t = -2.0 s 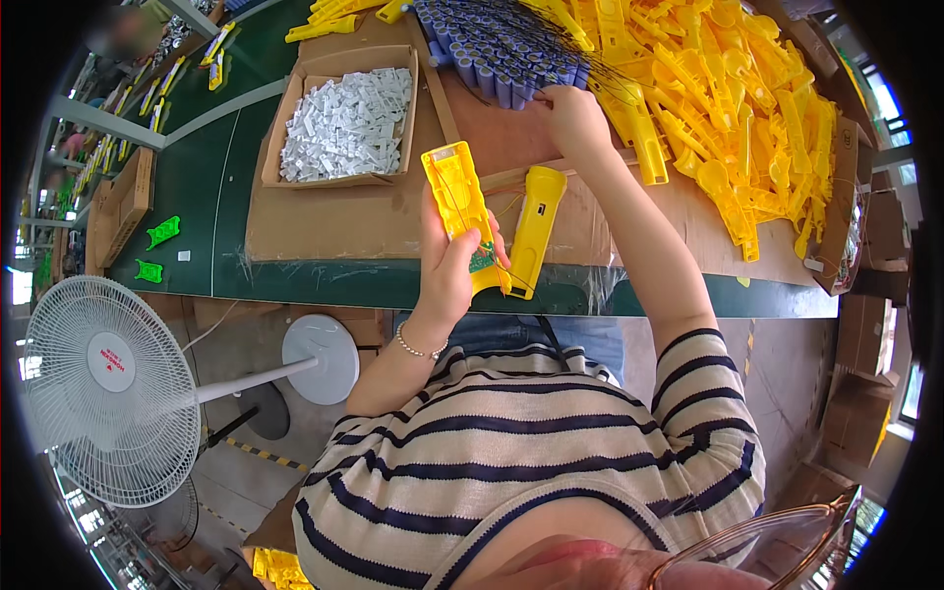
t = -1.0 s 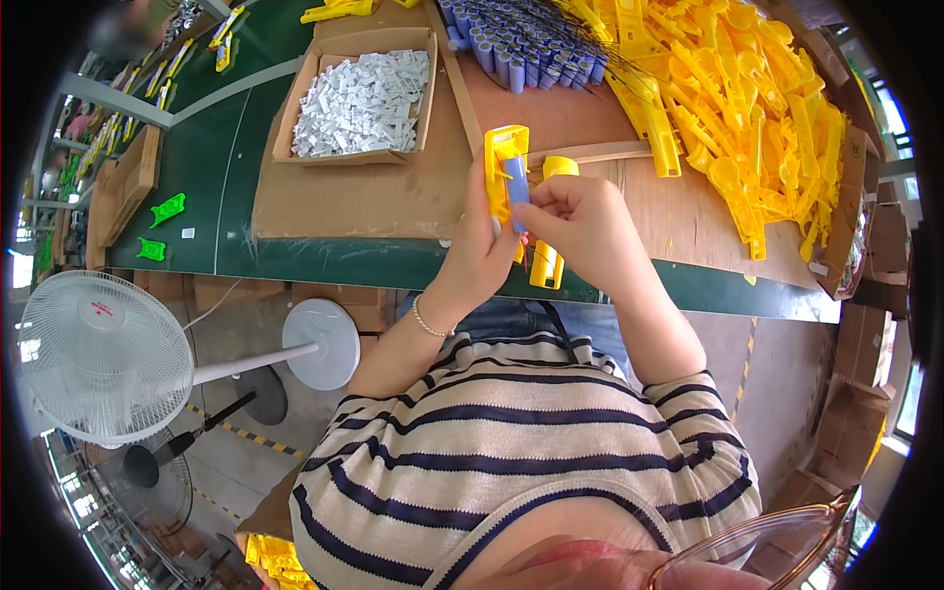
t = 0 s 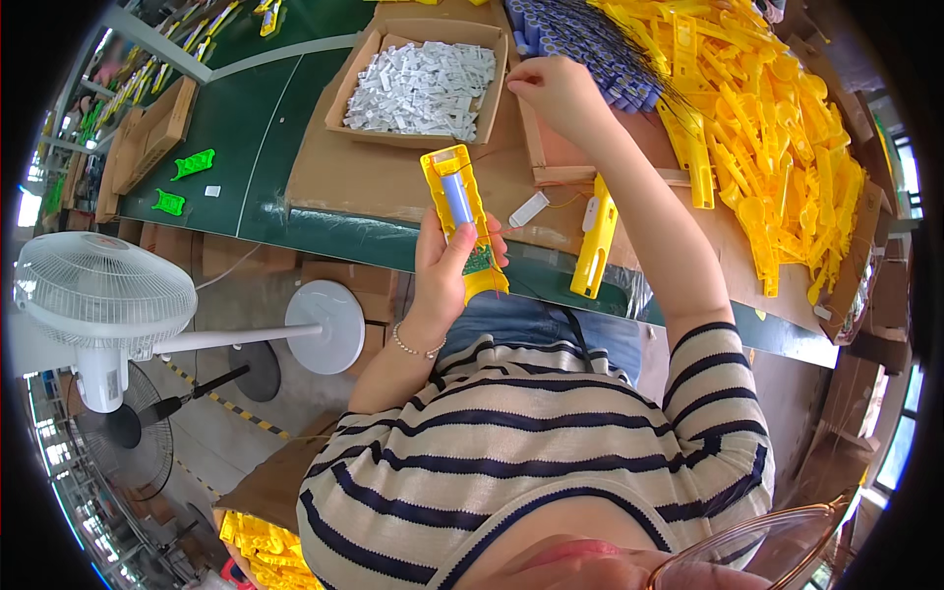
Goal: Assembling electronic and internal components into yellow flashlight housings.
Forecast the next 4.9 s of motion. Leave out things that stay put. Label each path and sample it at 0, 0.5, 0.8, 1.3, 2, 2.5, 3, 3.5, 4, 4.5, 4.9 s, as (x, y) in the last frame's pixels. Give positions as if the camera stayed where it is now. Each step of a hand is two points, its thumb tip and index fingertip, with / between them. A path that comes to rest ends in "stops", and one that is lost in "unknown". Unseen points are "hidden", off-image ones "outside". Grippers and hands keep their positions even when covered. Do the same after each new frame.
yellow flashlight housing with circuit board: (463, 218) (463, 212) (463, 214) (454, 216) (524, 210) (527, 209) (533, 214) (531, 215) (534, 216) (533, 215) (537, 229)
blue battery with wires: (457, 199) (456, 194) (458, 197) (447, 196) (533, 215) (537, 212) (543, 215) stops
small white plastic strip: hidden hidden hidden (465, 68) (591, 197) (602, 196) (594, 202) (582, 194) (591, 194) (577, 182) (569, 188)
left hand: (469, 223)/(473, 204) (405, 202)/(431, 176) (414, 203)/(433, 179) (435, 207)/(434, 182) (557, 256)/(550, 213) (578, 264)/(569, 221) (581, 271)/(567, 225) (574, 269)/(565, 227) (578, 267)/(572, 224) (581, 264)/(575, 217) (580, 271)/(579, 228)
right hand: (510, 92)/(512, 86) (479, 85)/(479, 85) (477, 85)/(479, 86) (476, 74)/(474, 71) (604, 201)/(601, 189) (615, 203)/(615, 186) (612, 211)/(614, 197) (600, 199)/(599, 189) (620, 198)/(617, 189) (606, 186)/(601, 179) (597, 191)/(605, 161)

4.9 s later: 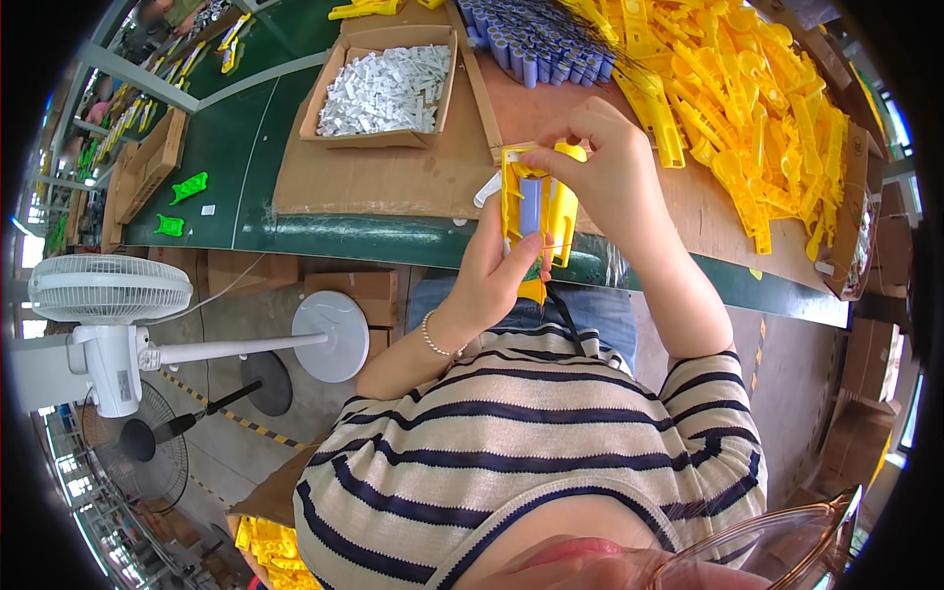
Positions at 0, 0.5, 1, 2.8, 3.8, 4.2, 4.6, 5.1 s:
yellow flashlight housing with circuit board: (525, 218) (539, 248) (481, 158) (278, 32) stops
blue battery with wires: (529, 205) (547, 232) (510, 169) (278, 33) stops
yellow flashlight housing with circuit board: hidden hidden hidden hidden (529, 15) (471, 27) (416, 69) (439, 95)
white wired light module: hidden hidden hidden hidden (540, 145) (508, 268) (646, 215) (665, 237)
left hand: (538, 235)/(536, 196) (538, 245)/(556, 226) (389, 164)/(478, 130) (327, 41)/(324, 25) (552, 60)/(544, 4) (504, 83)/(499, 7) (446, 98)/(431, 35) (458, 115)/(450, 59)
right hand: (541, 154)/(547, 125) (557, 184)/(529, 165) (547, 177)/(532, 141) outside (578, 66)/(614, 12) (516, 256)/(504, 247) (632, 231)/(636, 204) (653, 242)/(677, 218)

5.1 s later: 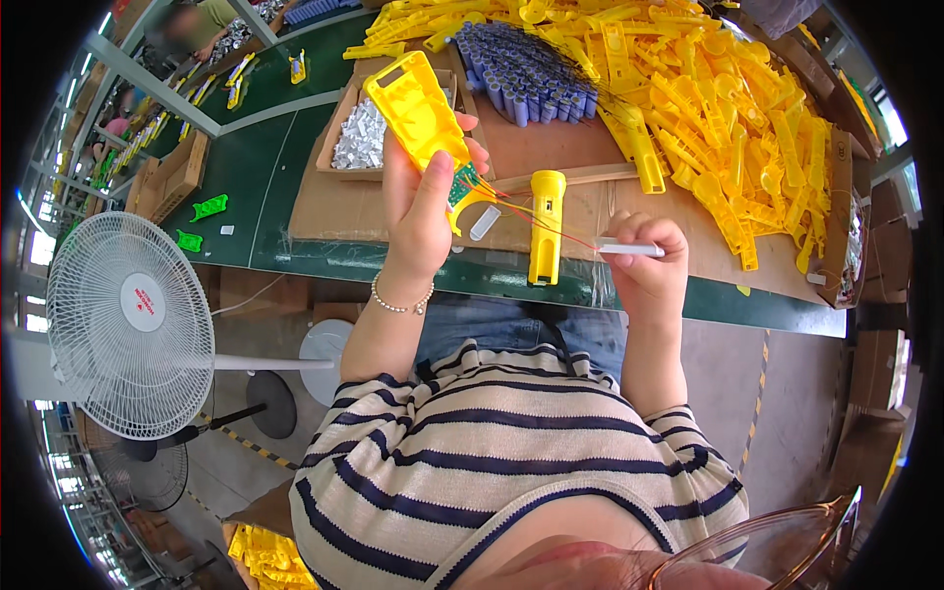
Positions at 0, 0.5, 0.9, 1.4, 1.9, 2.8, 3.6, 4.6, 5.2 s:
yellow flashlight housing with circuit board: (429, 136) (437, 149) (430, 154) (448, 163) (471, 172) (463, 172) (541, 206) (553, 233) (532, 205)
white wired light module: (631, 249) (631, 228) (613, 235) (638, 233) (648, 239) (636, 236) (570, 208) hidden hidden
left hand: (443, 152)/(438, 106) (436, 156)/(437, 112) (440, 170)/(427, 124) (463, 184)/(453, 137) (479, 185)/(479, 144) (470, 185)/(466, 148) (540, 233)/(538, 187) (545, 248)/(567, 241) (513, 213)/(541, 212)
right hand: (621, 254)/(640, 231) (647, 229)/(643, 199) (620, 236)/(623, 189) (647, 247)/(657, 175) (671, 252)/(676, 170) (616, 247)/(635, 196) (580, 215)/(593, 197) (576, 198)/(563, 188) (546, 229)/(561, 221)

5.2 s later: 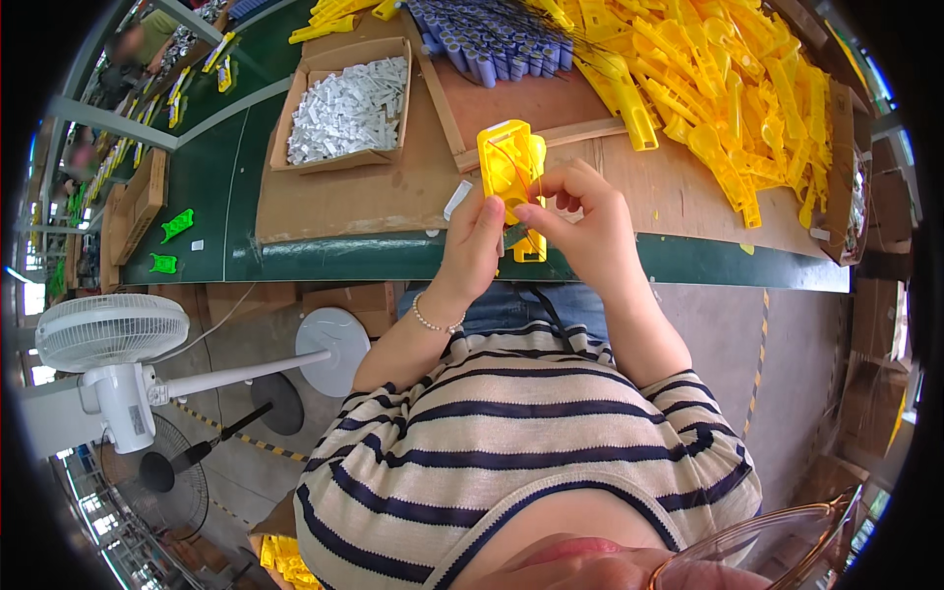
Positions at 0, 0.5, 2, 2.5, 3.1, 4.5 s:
yellow flashlight housing with circuit board: (509, 180) (482, 174) (464, 168) (509, 180) (512, 188) (386, 238)
blue battery with wires: hidden hidden (577, 131) (529, 194) (525, 187) (394, 223)
left hand: (488, 193)/(520, 184) (472, 186)/(495, 161) (485, 190)/(475, 145) (517, 209)/(502, 149) (529, 227)/(512, 153) (393, 233)/(400, 213)
right hand: (528, 207)/(544, 195) (516, 221)/(523, 223) (556, 131)/(563, 127) (526, 200)/(540, 198) (522, 191)/(534, 191) (394, 98)/(394, 91)

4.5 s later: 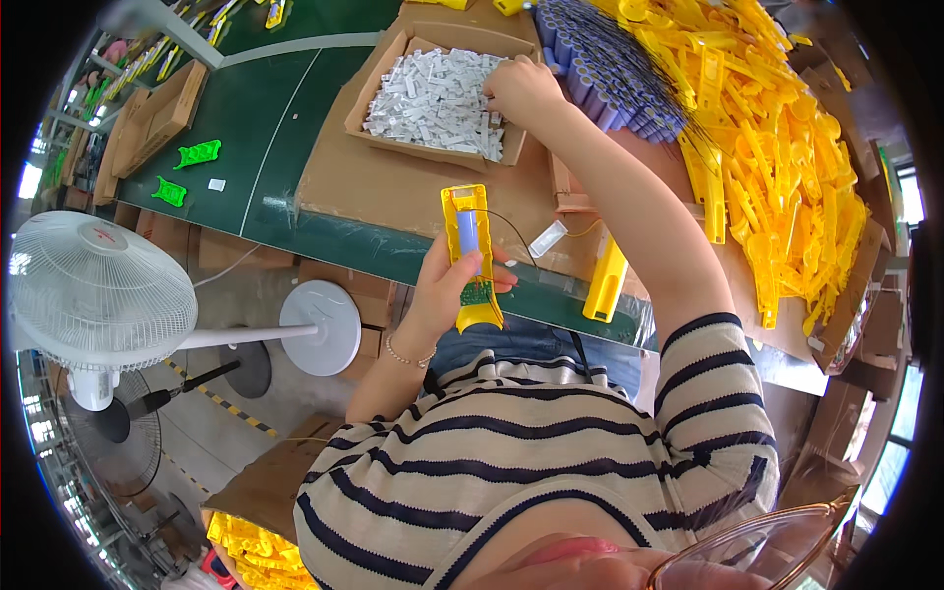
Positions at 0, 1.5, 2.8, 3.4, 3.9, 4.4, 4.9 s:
yellow flashlight housing with circuit board: (470, 255) (548, 223) (539, 149) (335, 24) (321, 10) stops
blue battery with wires: (468, 235) (556, 234) (546, 171) (336, 25) (321, 11) stops
small white plastic strip: hidden (574, 194) (555, 230) hidden hidden hidden hidden
left hand: (475, 251)/(482, 228) (556, 259)/(545, 234) (563, 195)/(541, 149) (347, 20)/(347, 22) (322, 9)/(303, 7) (400, 37)/(405, 14) (495, 115)/(516, 100)
right hand: (495, 98)/(495, 91) (591, 201)/(588, 189) (565, 220)/(569, 187) (653, 182)/(656, 159) (762, 40)/(767, 36) (763, 29)/(765, 19) (756, 16)/(757, 10)

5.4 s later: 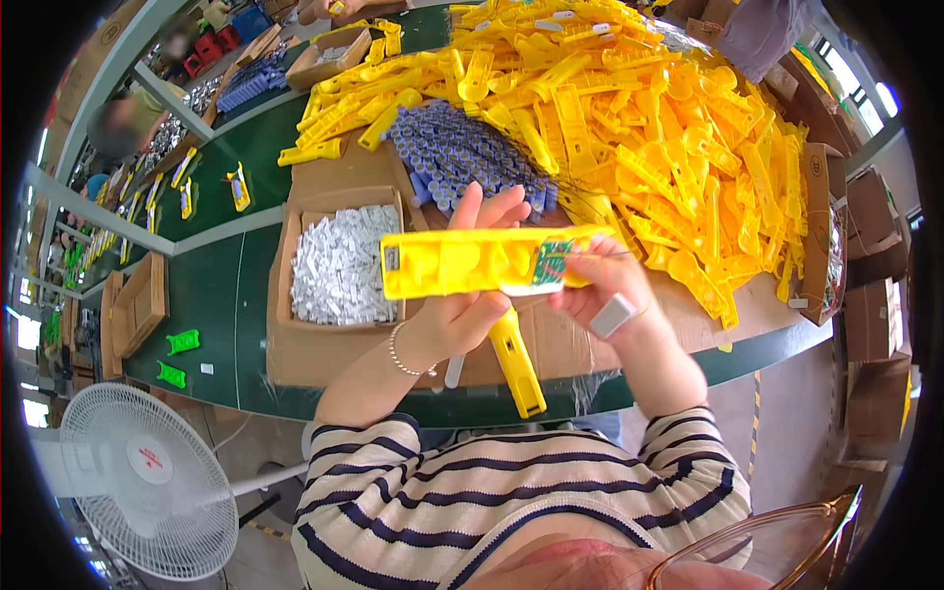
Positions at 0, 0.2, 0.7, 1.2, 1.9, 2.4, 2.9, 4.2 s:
yellow flashlight housing with circuit board: (487, 263) (453, 310) (379, 401) (386, 422) (382, 401) (466, 363) (505, 352) (536, 386)
white wired light module: (612, 314) (563, 403) (590, 422) (612, 385) (591, 386) (610, 431) (554, 363) hidden
left hand: (505, 304)/(478, 190) (461, 340)/(455, 253) (359, 447)/(358, 333) (386, 462)/(357, 360) (371, 442)/(335, 352) (470, 404)/(470, 333) (505, 377)/(504, 339) (516, 388)/(539, 374)
right hand: (577, 245)/(558, 237) (569, 316)/(516, 310) (585, 391)/(539, 376) (616, 392)/(590, 364) (603, 386)/(597, 363) (597, 449)/(597, 406) (564, 375)/(569, 359) (568, 357)/(550, 333)

